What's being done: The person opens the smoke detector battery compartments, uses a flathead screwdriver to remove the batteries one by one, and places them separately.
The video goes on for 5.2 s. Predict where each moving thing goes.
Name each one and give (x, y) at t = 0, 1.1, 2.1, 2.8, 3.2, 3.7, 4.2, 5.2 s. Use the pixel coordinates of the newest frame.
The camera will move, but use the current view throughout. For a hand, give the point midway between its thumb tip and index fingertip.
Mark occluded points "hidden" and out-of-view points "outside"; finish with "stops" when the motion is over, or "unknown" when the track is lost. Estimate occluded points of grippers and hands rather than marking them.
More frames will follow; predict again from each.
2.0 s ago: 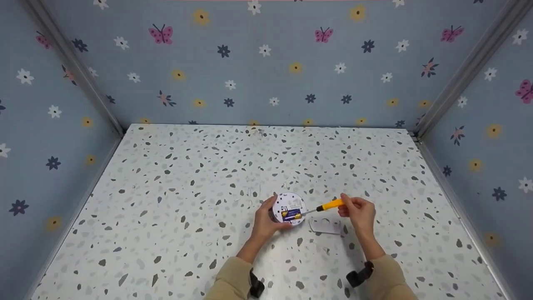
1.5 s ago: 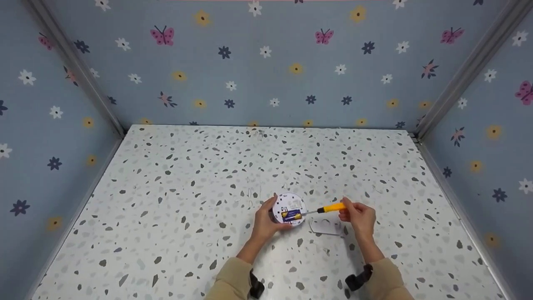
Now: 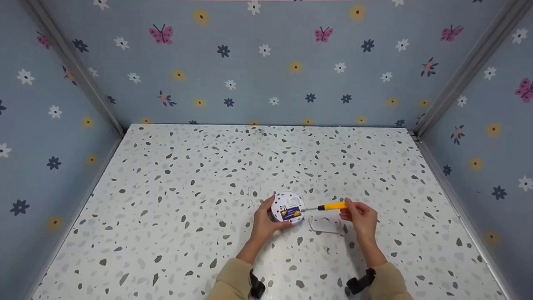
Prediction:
left hand: (277, 204) (277, 204) (277, 205) (277, 204) (276, 206) (273, 206) (268, 206) (273, 190)

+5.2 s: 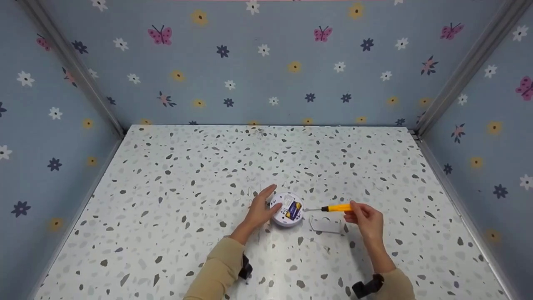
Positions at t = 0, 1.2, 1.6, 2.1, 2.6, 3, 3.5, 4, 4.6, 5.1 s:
left hand: (273, 190) (272, 195) (271, 199) (270, 202) (270, 205) (268, 204) (270, 193) (272, 191) (271, 195) (269, 199)

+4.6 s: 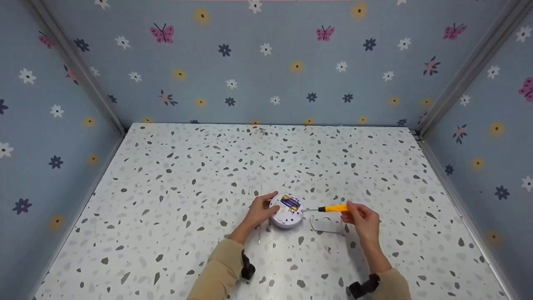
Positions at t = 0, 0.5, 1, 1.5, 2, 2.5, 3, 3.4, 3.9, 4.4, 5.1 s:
yellow-handled flathead screwdriver: (326, 209) (325, 206) (322, 203) (320, 200) (318, 196) (315, 194) (314, 193) (313, 193) (314, 193) (317, 194) (318, 196)
right hand: (342, 199) (339, 197) (335, 194) (333, 189) (328, 185) (321, 181) (315, 180) (315, 180) (317, 180) (325, 181) (328, 183)

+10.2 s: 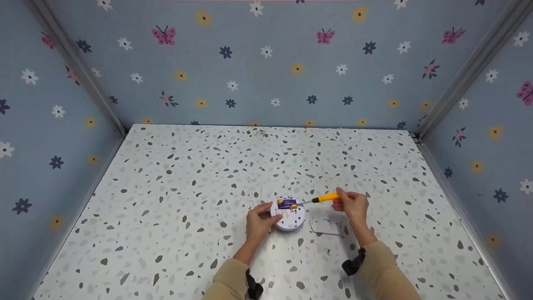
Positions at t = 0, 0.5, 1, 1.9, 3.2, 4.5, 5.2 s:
yellow-handled flathead screwdriver: (321, 198) (321, 199) (319, 195) (320, 197) (333, 198) (348, 195) (349, 199)
right hand: (332, 187) (333, 186) (328, 184) (331, 185) (345, 189) (363, 191) (363, 197)

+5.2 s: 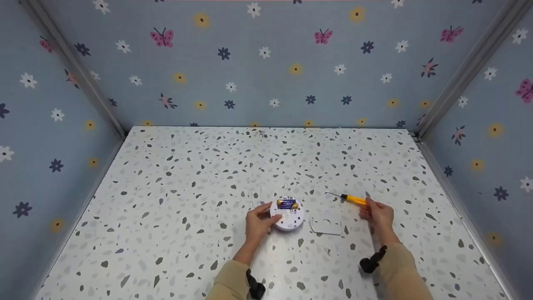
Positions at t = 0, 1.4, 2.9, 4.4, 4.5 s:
right hand: (363, 196) (347, 198) (301, 199) (289, 201) (289, 201)

